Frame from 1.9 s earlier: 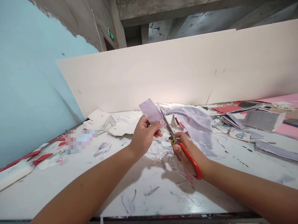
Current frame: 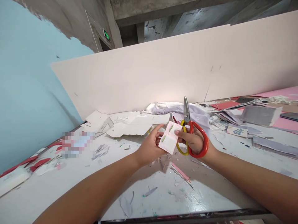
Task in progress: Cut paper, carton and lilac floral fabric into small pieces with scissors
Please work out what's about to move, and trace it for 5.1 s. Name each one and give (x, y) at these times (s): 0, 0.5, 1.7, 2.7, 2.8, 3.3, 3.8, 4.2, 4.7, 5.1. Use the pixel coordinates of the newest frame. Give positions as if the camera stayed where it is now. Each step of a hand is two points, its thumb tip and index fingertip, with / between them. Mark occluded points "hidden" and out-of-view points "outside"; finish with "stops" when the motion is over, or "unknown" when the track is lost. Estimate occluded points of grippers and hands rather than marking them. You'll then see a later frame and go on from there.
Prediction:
scissors with red and yellow handles: (189, 129) (187, 132) (181, 137) (181, 135) (180, 135) (181, 137) (181, 137) (180, 137) (185, 133) (179, 138)
small lilac fabric-covered card: (170, 138) (170, 139) (167, 140) (167, 141) (166, 142) (167, 142) (167, 143) (167, 144) (155, 129) (153, 123)
left hand: (173, 151)/(165, 125) (175, 149)/(168, 133) (169, 145)/(159, 137) (168, 143)/(169, 142) (167, 145)/(170, 143) (170, 145)/(170, 143) (168, 145)/(166, 148) (171, 144)/(168, 148) (155, 128)/(155, 132) (153, 122)/(154, 122)
right hand: (174, 131)/(178, 131) (173, 137)/(180, 128) (175, 145)/(174, 132) (172, 143)/(177, 132) (171, 144)/(176, 133) (170, 141)/(177, 136) (168, 142)/(176, 140) (170, 139)/(177, 137) (178, 132)/(181, 129) (170, 151)/(178, 135)

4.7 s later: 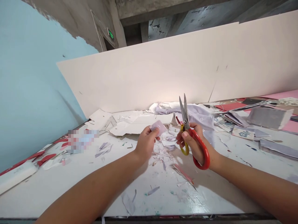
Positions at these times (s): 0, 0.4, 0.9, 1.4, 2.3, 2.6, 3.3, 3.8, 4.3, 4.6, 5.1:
scissors with red and yellow handles: (189, 133) (183, 138) (196, 130) (193, 131) (196, 135) (189, 143) (187, 143) (182, 144) (182, 144) (182, 144) (184, 142)
small lilac fabric-covered card: (159, 128) (156, 122) (170, 134) (170, 134) (174, 138) (170, 144) (172, 146) (168, 146) (168, 146) (163, 141) (152, 128)
left hand: (158, 128)/(158, 132) (157, 122)/(157, 122) (174, 138)/(174, 135) (174, 138)/(169, 128) (179, 148)/(175, 133) (174, 149)/(169, 138) (177, 150)/(174, 144) (171, 149)/(167, 140) (169, 149)/(167, 138) (165, 147)/(162, 134) (159, 140)/(151, 123)
right hand: (182, 132)/(185, 129) (174, 151)/(182, 136) (180, 135)/(192, 129) (178, 137)/(190, 129) (182, 142)/(192, 133) (177, 150)/(187, 139) (175, 146)/(185, 139) (172, 149)/(182, 141) (172, 148)/(181, 141) (173, 150)/(180, 141) (174, 146)/(179, 139)

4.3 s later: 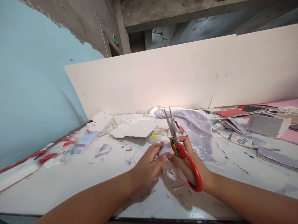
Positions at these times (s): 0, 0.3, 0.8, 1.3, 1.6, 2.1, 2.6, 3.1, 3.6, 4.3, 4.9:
scissors with red and yellow handles: (178, 148) (177, 148) (180, 146) (175, 154) (173, 156) (177, 150) (182, 144) (180, 150) (180, 144) (183, 150) (186, 159)
small lilac fabric-covered card: (165, 150) (161, 145) (151, 132) (146, 130) (146, 131) (144, 131) (145, 136) (147, 140) (144, 136) (151, 142) (161, 146)
left hand: (166, 152)/(165, 142) (162, 150)/(160, 138) (157, 143)/(150, 127) (151, 137)/(143, 123) (152, 138)/(145, 124) (150, 135)/(142, 124) (143, 128)/(148, 129) (149, 132)/(151, 134) (143, 130)/(145, 133) (151, 138)/(149, 134) (163, 147)/(158, 140)
right hand: (168, 151)/(177, 145) (169, 154)/(177, 145) (170, 149)/(175, 143) (171, 152)/(172, 151) (171, 155)/(173, 155) (173, 150)/(174, 145) (173, 153)/(177, 138) (174, 159)/(174, 145) (174, 152)/(176, 136) (181, 153)/(178, 144) (166, 154)/(168, 155)

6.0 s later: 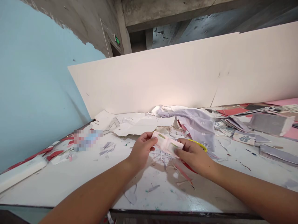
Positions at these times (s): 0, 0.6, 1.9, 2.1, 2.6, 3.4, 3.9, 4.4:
scissors with red and yellow handles: (190, 152) (190, 152) (190, 152) (191, 141) (199, 125) (223, 115) (229, 112) (242, 84)
large lilac floral fabric: (197, 125) (197, 125) (197, 125) (197, 125) (197, 125) (197, 125) (200, 124) (199, 117)
left hand: (157, 137)/(157, 137) (169, 150)/(169, 142) (167, 153)/(169, 150) (164, 151)/(169, 150) (159, 147)/(158, 151) (155, 122)/(158, 122) (198, 129)/(192, 129) (211, 126)/(193, 108)
right hand: (174, 149)/(176, 152) (168, 151)/(168, 150) (230, 119)/(237, 122) (200, 146)/(199, 143) (197, 144)/(197, 142) (209, 130)/(216, 132) (210, 126)/(216, 127) (208, 108)/(210, 110)

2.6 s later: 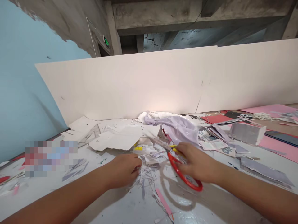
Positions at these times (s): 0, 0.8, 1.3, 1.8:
scissors with red and yellow handles: (175, 156) (205, 136) (211, 133) (224, 109)
large lilac floral fabric: (180, 129) (180, 129) (183, 135) (181, 131)
left hand: (138, 168)/(136, 173) (138, 133)/(142, 132) (183, 142)/(177, 141) (194, 141)/(177, 119)
right hand: (180, 164)/(180, 160) (193, 143)/(200, 146) (194, 139)/(200, 140) (190, 122)/(192, 124)

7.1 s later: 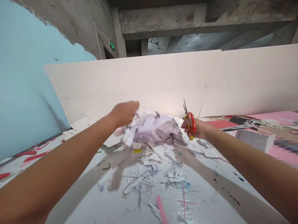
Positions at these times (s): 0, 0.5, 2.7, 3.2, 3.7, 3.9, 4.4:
scissors with red and yellow handles: (189, 121) (161, 129) hidden hidden (209, 81) (193, 114) (152, 124)
large lilac floral fabric: (151, 129) (150, 144) (162, 91) (168, 92) (168, 139) (166, 163) (153, 170)
left hand: (130, 114)/(134, 112) (146, 142)/(140, 142) (102, 47)/(97, 34) (101, 60)/(86, 60) (114, 100)/(114, 94) (123, 122)/(124, 121) (129, 138)/(131, 136)
right hand: (178, 120)/(178, 123) (155, 130)/(155, 131) unknown

